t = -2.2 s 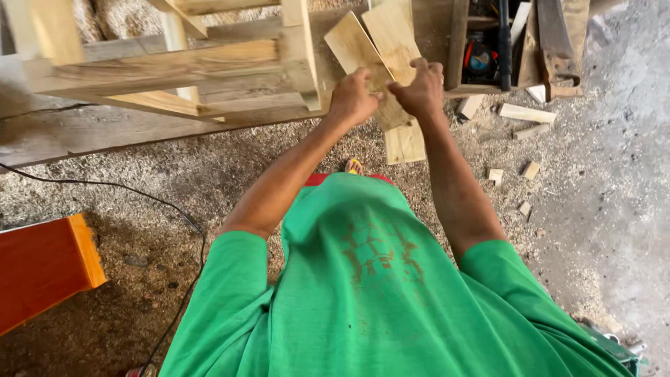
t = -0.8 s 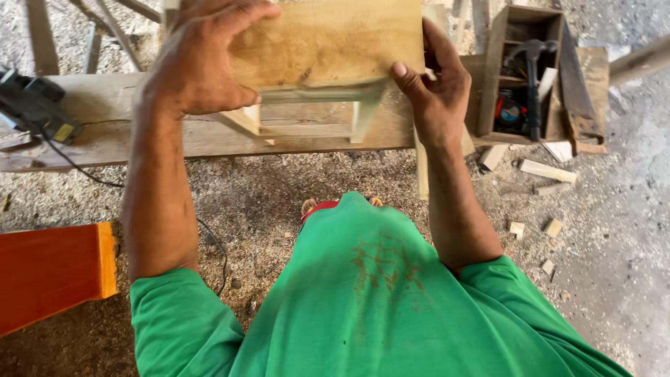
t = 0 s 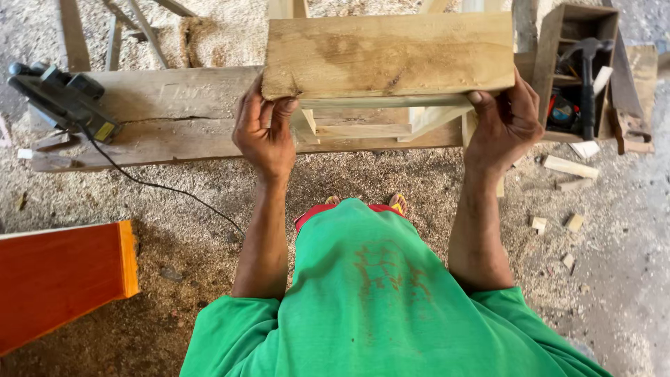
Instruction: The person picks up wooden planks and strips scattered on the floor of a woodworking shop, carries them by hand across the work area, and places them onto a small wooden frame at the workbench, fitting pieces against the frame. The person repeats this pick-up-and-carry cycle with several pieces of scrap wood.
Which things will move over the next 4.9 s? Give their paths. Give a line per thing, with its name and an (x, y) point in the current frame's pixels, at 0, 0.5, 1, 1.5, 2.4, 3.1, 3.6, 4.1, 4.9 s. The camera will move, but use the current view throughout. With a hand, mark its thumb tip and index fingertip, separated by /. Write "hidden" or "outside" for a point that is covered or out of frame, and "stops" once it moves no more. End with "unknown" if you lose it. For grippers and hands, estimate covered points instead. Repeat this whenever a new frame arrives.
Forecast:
short wooden plank with dark knots: (387, 55) (378, 57) (384, 51) (395, 55) (384, 78) (331, 75) (331, 75) (331, 75) (428, 72)
short wooden plank with brown stain: (575, 83) (575, 83) (575, 83) hidden hidden (487, 100) (579, 84) (574, 111) (377, 130)
left hand: (289, 98)/(266, 76) (280, 94)/(262, 78) (303, 99)/(254, 87) (382, 109)/(388, 72) (473, 161)/(498, 131) (481, 139)/(456, 128) (546, 131)/(517, 68) (557, 140)/(542, 100) (335, 119)/(344, 126)
right hand: (473, 88)/(505, 68) (472, 95)/(497, 77) (483, 92)/(506, 80) (401, 74)/(397, 67) (512, 122)/(517, 111) (465, 148)/(504, 128) (535, 148)/(509, 111) (581, 112)/(560, 63) (412, 108)/(437, 53)

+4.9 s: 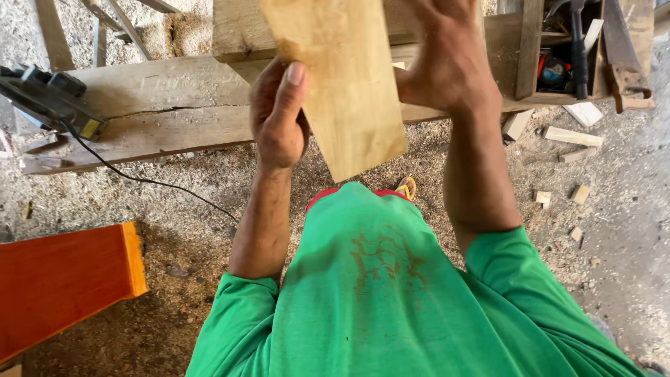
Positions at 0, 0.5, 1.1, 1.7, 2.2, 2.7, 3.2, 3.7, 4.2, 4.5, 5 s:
short wooden plank with dark knots: (398, 21) (424, 7) (497, 74) (465, 115) stops
short wooden plank with brown stain: (337, 73) (338, 75) (486, 62) (515, 36) (359, 8) (343, 17) (349, 8) (342, 16) (351, 18) (359, 17) (376, 4)
left hand: (299, 72)/(311, 81) (291, 77)/(298, 61) (483, 54)/(466, 65) (476, 30)/(456, 18) (314, 62)/(298, 5) (278, 66)/(212, 37) (269, 56)/(228, 35) (248, 57)/(219, 42) (253, 62)/(234, 50) (261, 59)/(238, 45) (420, 81)/(416, 39)
right hand: (382, 57)/outside (393, 42)/outside (468, 79)/(515, 86) outside (479, 6)/(488, 11) (449, 36)/(471, 14) (459, 35)/(468, 26) (451, 32)/(464, 17) (464, 36)/(475, 26) (468, 35)/(478, 23) (493, 30)/(489, 23)

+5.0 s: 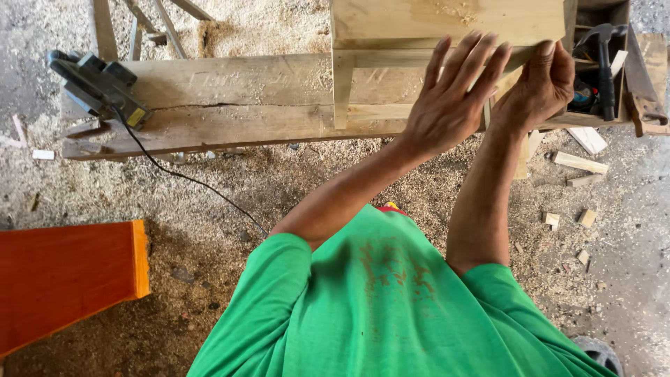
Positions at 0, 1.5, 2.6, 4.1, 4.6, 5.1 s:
short wooden plank with brown stain: (448, 19) (418, 17) (409, 33) (432, 27) (408, 37) (406, 36)
left hand: (491, 87)/(501, 47) (525, 42)/(514, 29) (501, 49)/(509, 26) (474, 73)/outside (456, 82)/(458, 7) unknown
right hand: (555, 47)/(551, 41) (506, 73)/(526, 44) (512, 58)/(525, 30) unknown

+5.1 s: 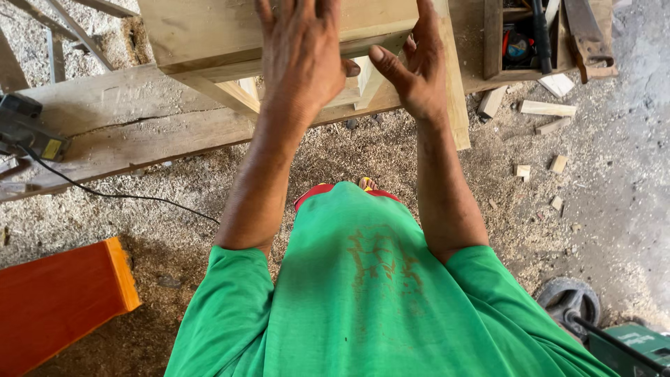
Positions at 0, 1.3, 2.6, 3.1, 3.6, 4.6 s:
short wooden plank with brown stain: (277, 26) (305, 28) (316, 57) (319, 63) (328, 65) (319, 64)
right hand: (369, 56)/outside (358, 36)/outside (379, 64)/outside (388, 47)/(384, 33) (386, 55)/(362, 62) (393, 73)/(374, 65)

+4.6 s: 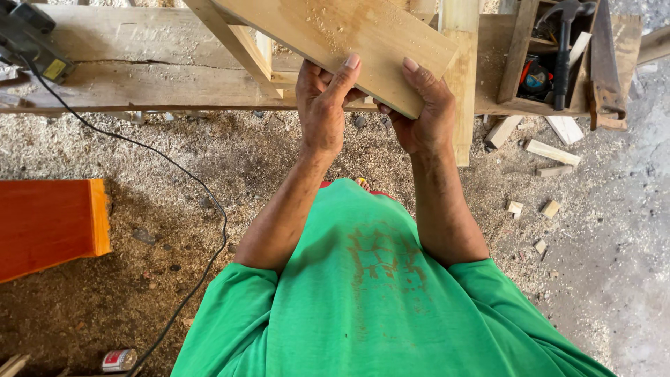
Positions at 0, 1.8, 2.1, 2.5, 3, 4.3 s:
short wooden plank with brown stain: (345, 37) outside outside outside (338, 13) (450, 75)
left hand: (351, 62)/(346, 46) outside/(343, 29) outside/(342, 25) outside/(338, 22) (361, 20)/(357, 25) (456, 106)/(429, 90)
right hand: (415, 63)/(399, 53) outside outside outside unknown

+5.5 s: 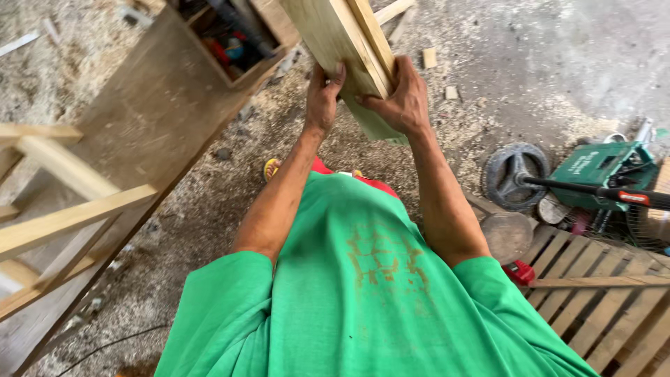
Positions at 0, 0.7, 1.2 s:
short wooden plank with dark knots: (358, 47) (417, 7) outside
short wooden plank with brown stain: (335, 47) (399, 25) outside
long pale wooden plank: (372, 37) outside outside
left hand: (339, 67)/(334, 53) (411, 22)/(405, 38) outside
right hand: (359, 101)/(390, 71) (418, 56)/(442, 34) outside

